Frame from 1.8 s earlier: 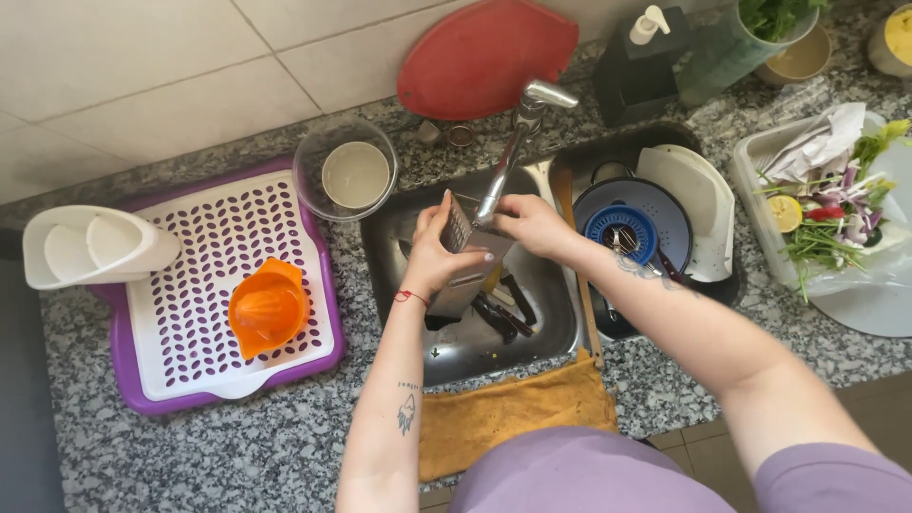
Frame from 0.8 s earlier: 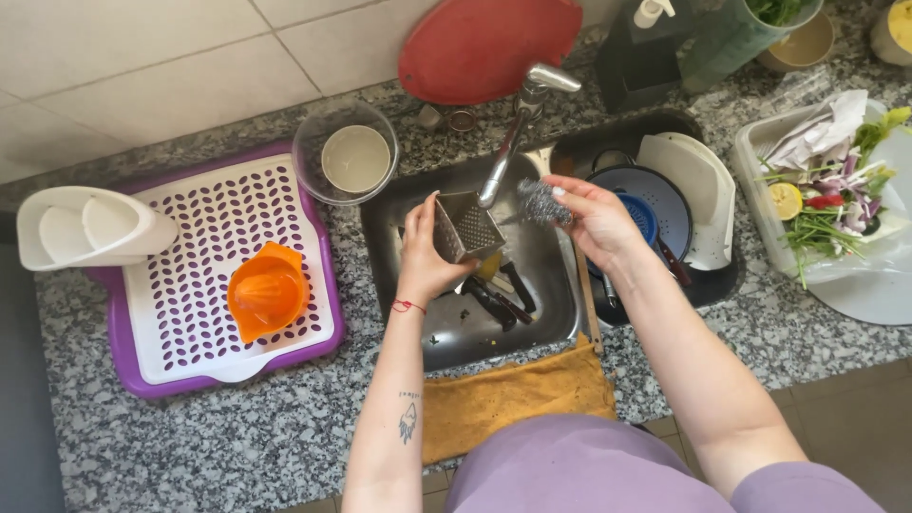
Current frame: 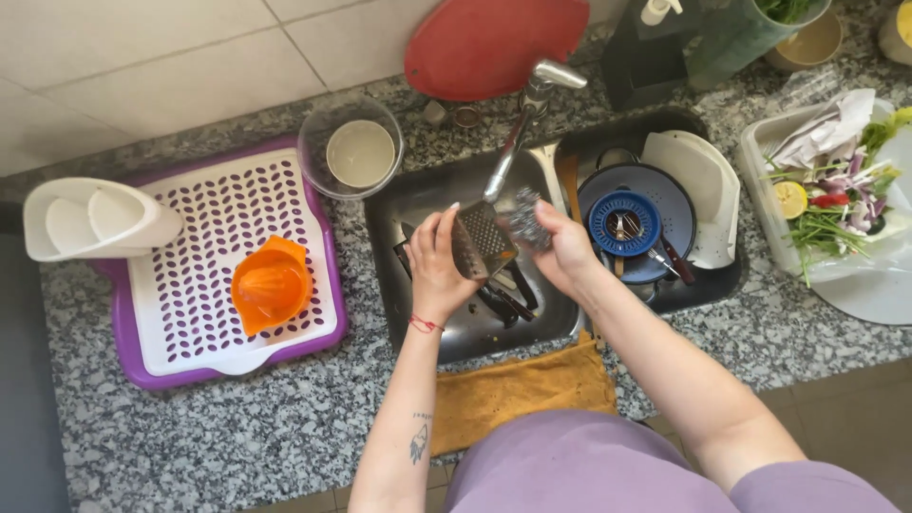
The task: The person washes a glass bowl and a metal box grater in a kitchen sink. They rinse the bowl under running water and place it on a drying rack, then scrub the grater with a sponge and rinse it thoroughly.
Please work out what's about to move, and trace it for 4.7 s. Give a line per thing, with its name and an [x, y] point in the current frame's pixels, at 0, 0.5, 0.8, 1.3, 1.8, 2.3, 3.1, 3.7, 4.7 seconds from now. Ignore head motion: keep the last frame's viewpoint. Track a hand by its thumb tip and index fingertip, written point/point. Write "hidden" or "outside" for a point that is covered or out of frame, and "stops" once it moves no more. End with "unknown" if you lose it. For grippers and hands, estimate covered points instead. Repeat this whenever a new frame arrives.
metal box grater: [483, 241] [472, 260] [465, 284] [460, 286] [484, 272] [500, 281] [490, 229] [486, 218] [455, 231]
steel wool scrubber: [527, 219] [524, 199] hidden hidden hidden hidden [479, 261] hidden [484, 261]
left hand: [481, 274]/[455, 205] [490, 257]/[431, 203] [483, 264]/[432, 221] [466, 250]/[436, 233] [482, 219]/[476, 235] [488, 267]/[475, 242] [443, 222]/[461, 229] [449, 206]/[466, 216] [426, 243]/[419, 237]
right hand: [532, 201]/[521, 196] [521, 206]/[523, 187] [466, 219]/[482, 226] [507, 182]/[497, 195] [493, 208]/[493, 219] [460, 216]/[466, 226] [494, 264]/[480, 254] [473, 221]/[469, 219] [489, 260]/[485, 254]

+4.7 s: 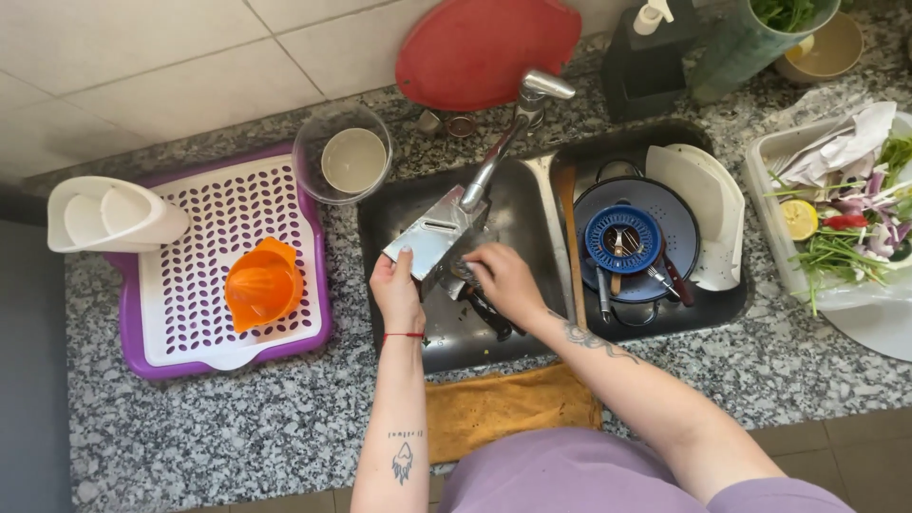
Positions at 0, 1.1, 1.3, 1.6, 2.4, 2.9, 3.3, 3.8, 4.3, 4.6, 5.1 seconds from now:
metal box grater: [437, 237] [501, 218] [475, 231] [459, 238] [463, 237] [463, 241] [464, 230] [460, 241] [462, 235] [467, 241] [470, 235]
steel wool scrubber: [465, 268] [582, 210] [547, 214] [545, 181] [464, 225] [464, 221] [443, 259] [497, 211] [473, 235] [475, 221] [460, 262]
left hand: [407, 247]/[402, 241] [451, 210]/[450, 219] [415, 203]/[432, 216] [407, 217]/[444, 217] [402, 229]/[450, 214] [409, 227]/[455, 217] [402, 225]/[452, 213] [400, 230]/[453, 217] [397, 224]/[447, 211] [412, 221]/[464, 214] [405, 223]/[459, 215]
right hand: [470, 268]/[466, 261] [581, 188]/[580, 195] [538, 191]/[538, 193] [527, 177]/[540, 172] [454, 236]/[465, 234] [469, 215]/[467, 212] [447, 261]/[443, 252] [494, 213]/[496, 207] [475, 244]/[473, 238] [473, 222]/[474, 219] [459, 262]/[457, 257]

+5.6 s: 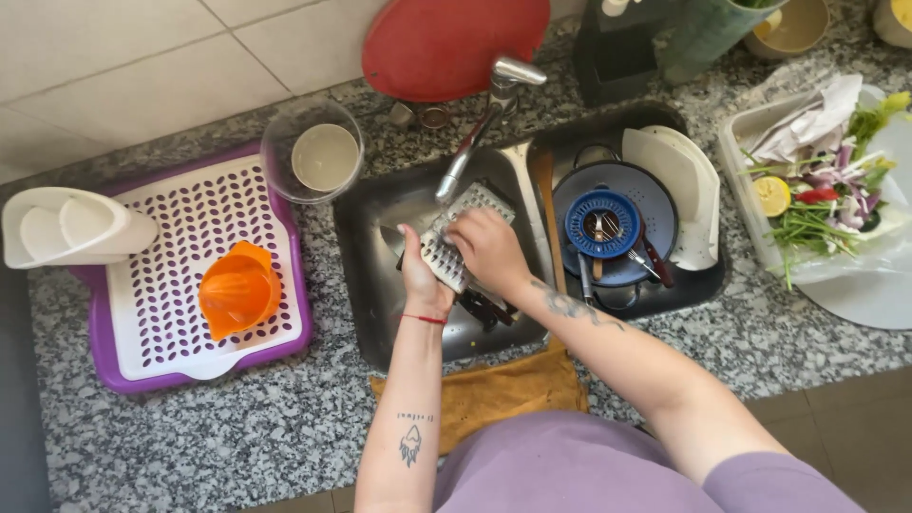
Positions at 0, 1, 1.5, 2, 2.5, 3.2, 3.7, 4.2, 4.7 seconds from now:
metal box grater: [460, 237] [444, 215] [442, 240] [433, 251] [413, 253] [431, 239] [474, 205] [463, 216] [480, 199]
steel wool scrubber: [447, 239] [427, 256] [476, 191] hidden hidden [498, 306] stops
left hand: [402, 227]/[451, 216] [378, 210]/[427, 201] [415, 236]/[426, 235] [411, 246]/[418, 247] [388, 253]/[394, 256] [392, 228]/[392, 227] [480, 207]/[464, 179] [469, 197]/[456, 167] [517, 253]/[507, 207]
right hand: [447, 233]/[448, 232] [430, 258]/[429, 252] [476, 191]/[475, 187] [479, 206]/[477, 205] [453, 213]/[455, 210] [471, 197]/[482, 178] [516, 192]/[543, 179] [504, 206]/[535, 190] [530, 187]/[558, 175]

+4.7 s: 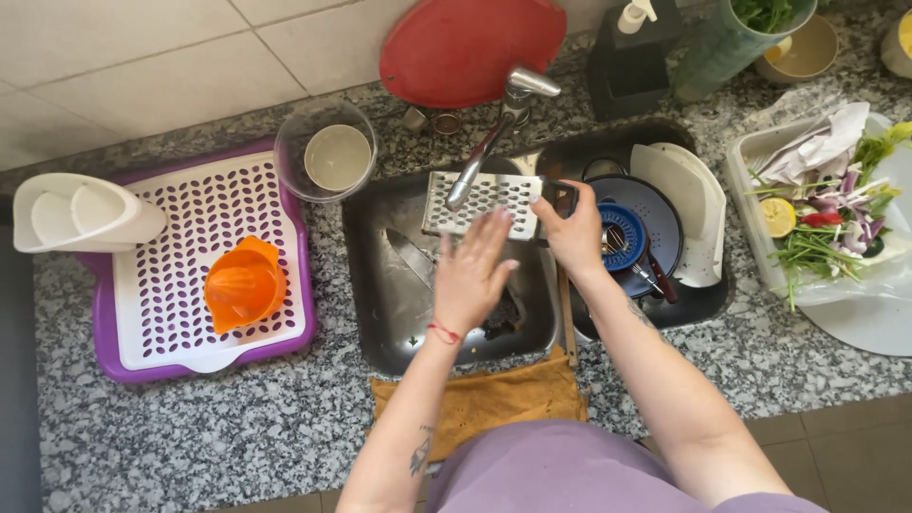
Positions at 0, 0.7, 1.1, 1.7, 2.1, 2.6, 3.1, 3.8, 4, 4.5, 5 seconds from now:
metal box grater: [484, 205] [480, 215] [479, 217] [479, 221] [474, 213] [502, 212] [521, 213] [515, 212] [485, 234] [445, 225] [448, 232]
left hand: [519, 259]/[511, 213] [468, 249]/[466, 229] [472, 254]/[454, 220] [472, 258]/[456, 217] [464, 248]/[462, 225] [444, 232]/[430, 204] [452, 239]/[452, 210] [449, 233]/[447, 210] [424, 216]/[441, 210] [385, 216]/[385, 232] [399, 223]/[426, 221]
right hand: [534, 196]/[562, 185] [530, 204]/[556, 193] [528, 208]/[555, 194] [524, 213]/[554, 192] [522, 206]/[551, 192] [559, 207]/[586, 189] [581, 211]/[614, 182] [571, 206]/[599, 187] [537, 204]/[547, 212] [492, 197]/[508, 187] [488, 183]/[497, 164]

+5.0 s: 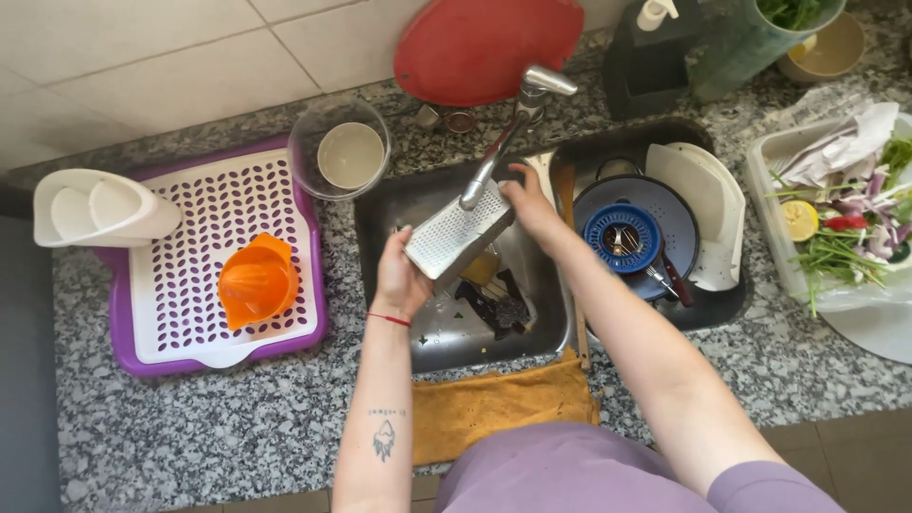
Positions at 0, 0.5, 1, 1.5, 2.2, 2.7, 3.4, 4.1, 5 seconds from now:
metal box grater: [459, 232] [455, 242] [406, 257] [404, 255] [416, 253] [396, 249] [404, 248] [426, 240] [491, 220]
small black-handled knife: [512, 286] [512, 286] [498, 277] [490, 272] [497, 241] [487, 256] [489, 232] hidden [527, 292]
left hand: [411, 223]/[438, 221] [413, 232]/[438, 234] [400, 267]/[406, 272] [401, 268]/[411, 278] [435, 260]/[440, 288] [421, 255]/[426, 285] [427, 257]/[432, 284] [450, 281]/[444, 316] [456, 218]/[476, 215]
right hand: [500, 184]/[509, 164] [441, 210]/[432, 177] [506, 270]/[509, 269] [511, 282]/[519, 281] [520, 265]/[512, 250] [519, 288]/[508, 269] [519, 271]/[504, 250] [487, 173]/[456, 198] [537, 185]/[543, 176]

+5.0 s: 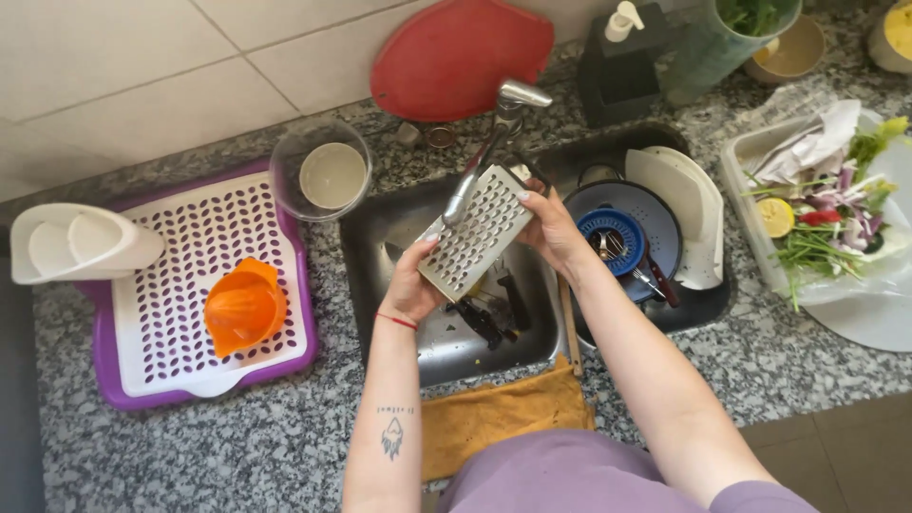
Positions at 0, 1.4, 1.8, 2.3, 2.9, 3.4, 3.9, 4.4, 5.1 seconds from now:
metal box grater: [475, 231] [447, 250] [451, 255] [444, 255] [480, 222] [456, 235] [441, 241] [472, 237] [491, 234]
left hand: [439, 231]/[459, 227] [389, 243]/[438, 227] [388, 234]/[441, 222] [380, 230]/[423, 243] [499, 225]/[483, 195] [452, 236]/[439, 203] [437, 230]/[407, 194] [420, 244]/[411, 233] [447, 229]/[451, 239]
right hand: [518, 194]/[524, 185] [423, 264]/[407, 228] [428, 230]/[418, 194] [453, 235]/[466, 183] [523, 211]/[549, 200] [494, 223]/[515, 214] [480, 228]/[500, 223] [517, 220]/[538, 203] [546, 213]/[560, 190]

